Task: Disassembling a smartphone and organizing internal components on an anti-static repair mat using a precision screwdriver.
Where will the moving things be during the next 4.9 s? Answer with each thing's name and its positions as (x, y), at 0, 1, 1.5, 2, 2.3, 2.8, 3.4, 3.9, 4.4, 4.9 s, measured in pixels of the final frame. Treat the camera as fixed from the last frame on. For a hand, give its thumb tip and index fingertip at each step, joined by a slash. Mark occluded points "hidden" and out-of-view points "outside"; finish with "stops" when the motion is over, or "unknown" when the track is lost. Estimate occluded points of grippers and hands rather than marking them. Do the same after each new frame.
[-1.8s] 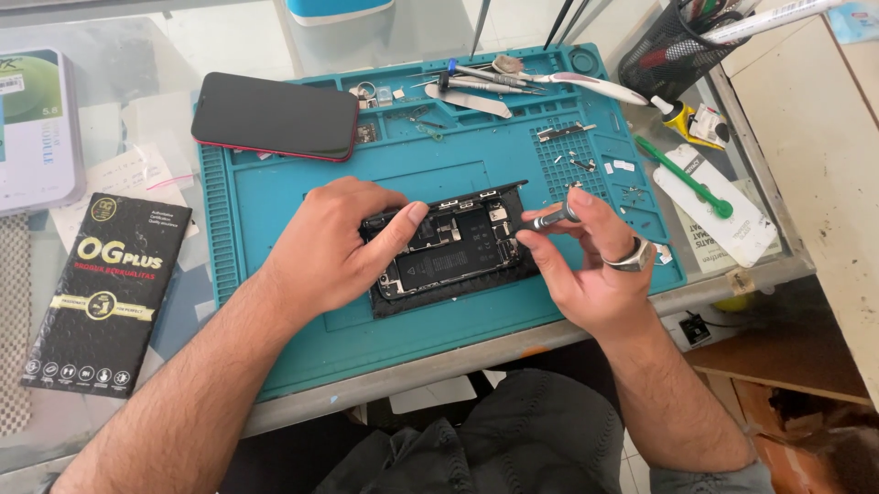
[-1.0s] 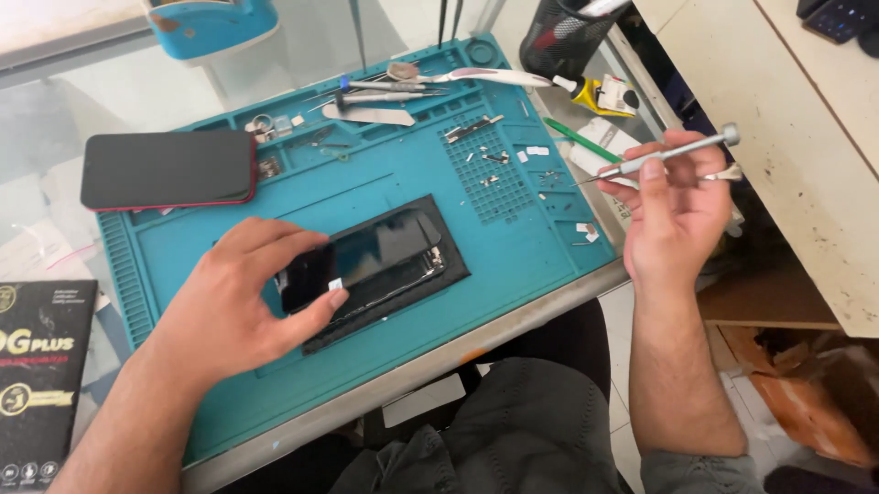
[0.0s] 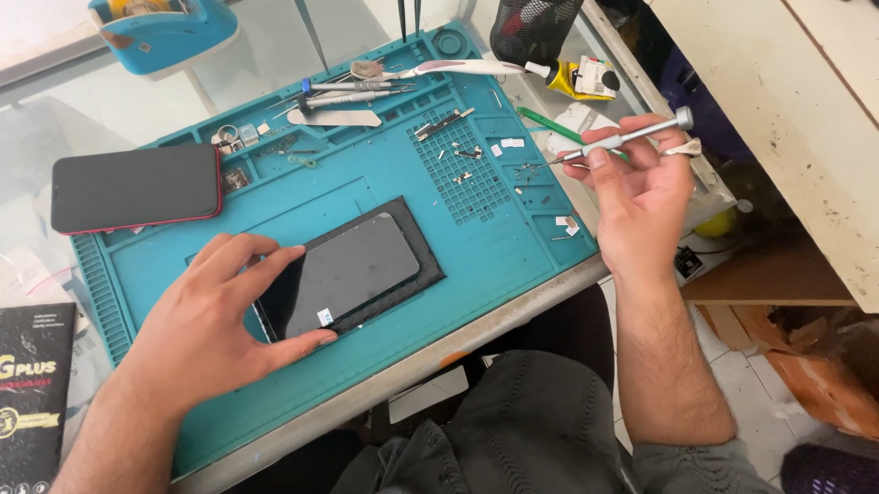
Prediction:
silver precision screwdriver: (622, 140) (591, 137) (474, 69) (480, 91) (479, 90) (501, 64) (490, 63) (464, 78) (468, 77) (502, 48)
left hand: (327, 339)/(298, 252) (285, 266)/(255, 275) (268, 254)/(249, 272) (270, 250)/(251, 272) (274, 251)/(252, 271) (278, 253)/(254, 266) (281, 253)/(254, 260) (280, 252)/(255, 261) (242, 232)/(227, 236) (77, 207)/(84, 188)
right hand: (596, 149)/(621, 130) (562, 155)/(573, 129) (464, 100)/(456, 83) (471, 118)/(467, 97) (470, 116)/(465, 89) (497, 93)/(493, 44) (480, 94)/(474, 40) (455, 98)/(452, 83) (464, 87)/(459, 76) (492, 64)/(497, 39)

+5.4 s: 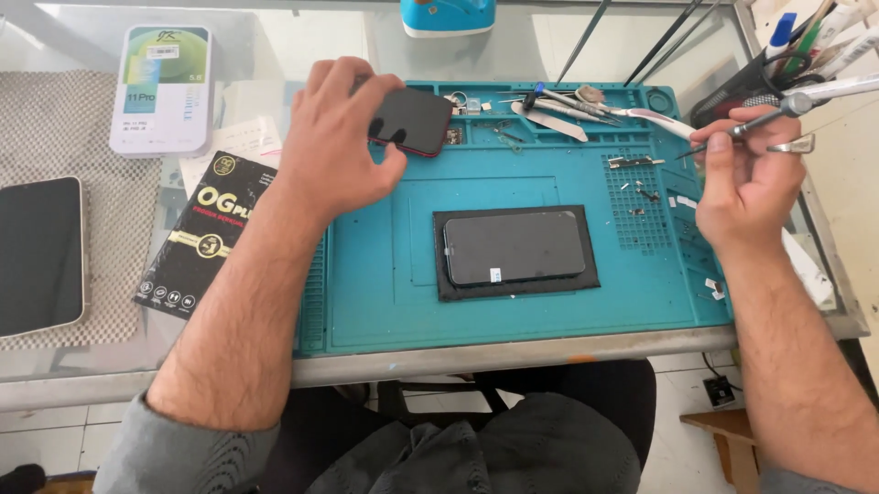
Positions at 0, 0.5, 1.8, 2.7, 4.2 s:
silver precision screwdriver: (742, 129) (759, 124) (744, 124) (748, 120) (650, 124)
red smartphone: (385, 117) (390, 116) (328, 53) (381, 99) (371, 118)
left hand: (392, 148)/(396, 87) (391, 155)/(412, 83) (358, 108)/(341, 16) (388, 142)/(374, 91) (493, 292)/(489, 214)
right hand: (719, 133)/(733, 121) (735, 130)/(746, 117) (719, 127)/(730, 116) (731, 126)/(741, 111) (657, 139)/(659, 138)

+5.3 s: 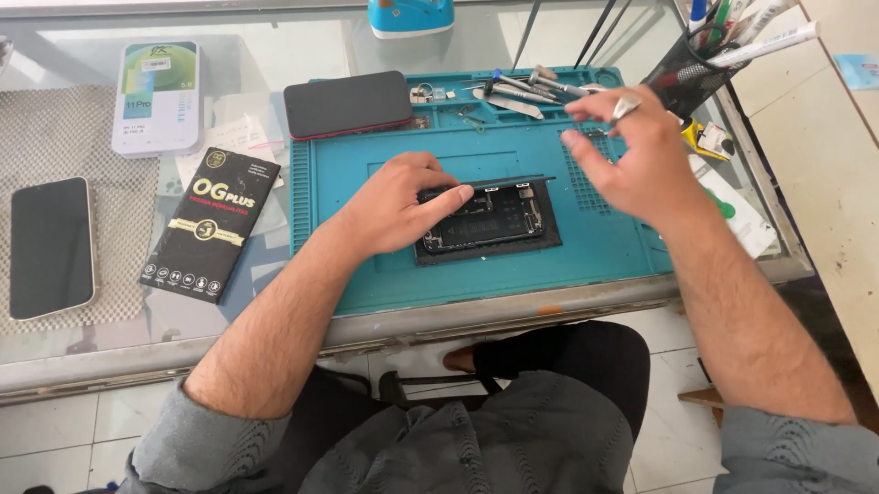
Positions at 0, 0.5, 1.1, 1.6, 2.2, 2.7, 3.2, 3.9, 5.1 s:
left hand: (466, 188)/(464, 197) (464, 250)/(458, 189) (462, 254)/(462, 178) (459, 270)/(473, 194) (477, 277)/(485, 207) (477, 276)/(485, 204) (476, 277)/(485, 206) (476, 252)/(487, 204) (476, 252)/(487, 205)
right hand: (570, 137)/(567, 116) (518, 231)/(519, 170) (487, 253)/(469, 184) (485, 255)/(457, 189) (485, 253)/(456, 186) (482, 253)/(452, 184) (481, 254)/(457, 188) stops

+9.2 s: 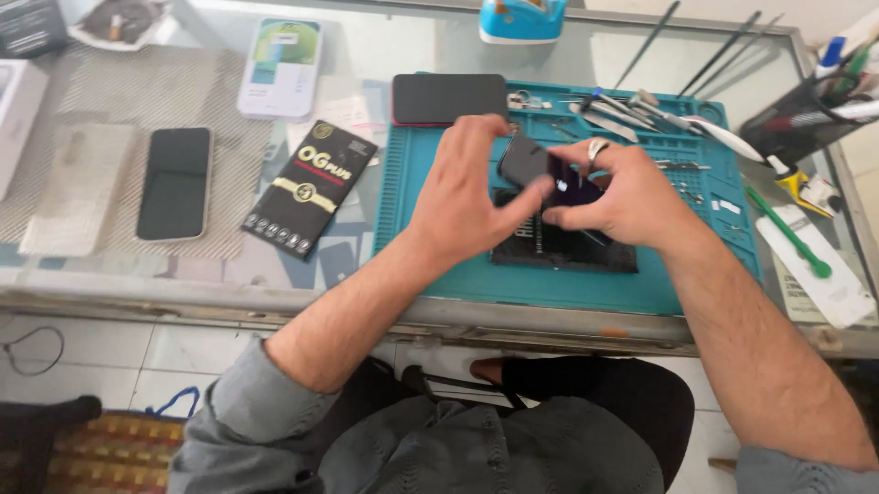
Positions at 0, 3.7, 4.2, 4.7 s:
black smartphone with small white sticker: (558, 184) outside outside hidden
left hand: (550, 183)/(512, 129) outside outside outside

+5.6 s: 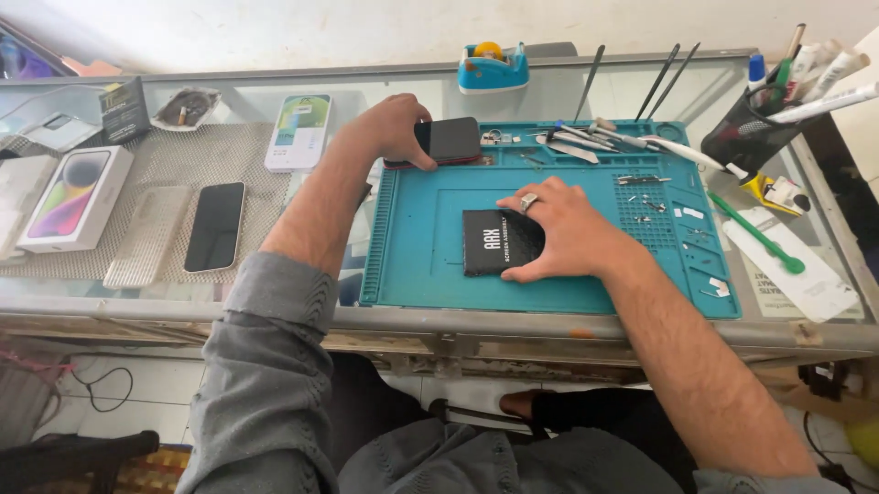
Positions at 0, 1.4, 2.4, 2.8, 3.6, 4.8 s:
red smartphone: (433, 143) (547, 185) (528, 244) stops
flat black ARK pad: (515, 242) (489, 240) stops
left hand: (432, 164)/(426, 124) (456, 133)/(478, 169) (493, 269)/(495, 208) (496, 264)/(495, 212) (506, 209)/(498, 216) (495, 183)/(486, 217)
right hand: (505, 281)/(505, 206) (561, 202)/(528, 207) (527, 270)/(531, 209) (523, 266)/(529, 211) (577, 255)/(598, 227) (569, 209)/(573, 195)

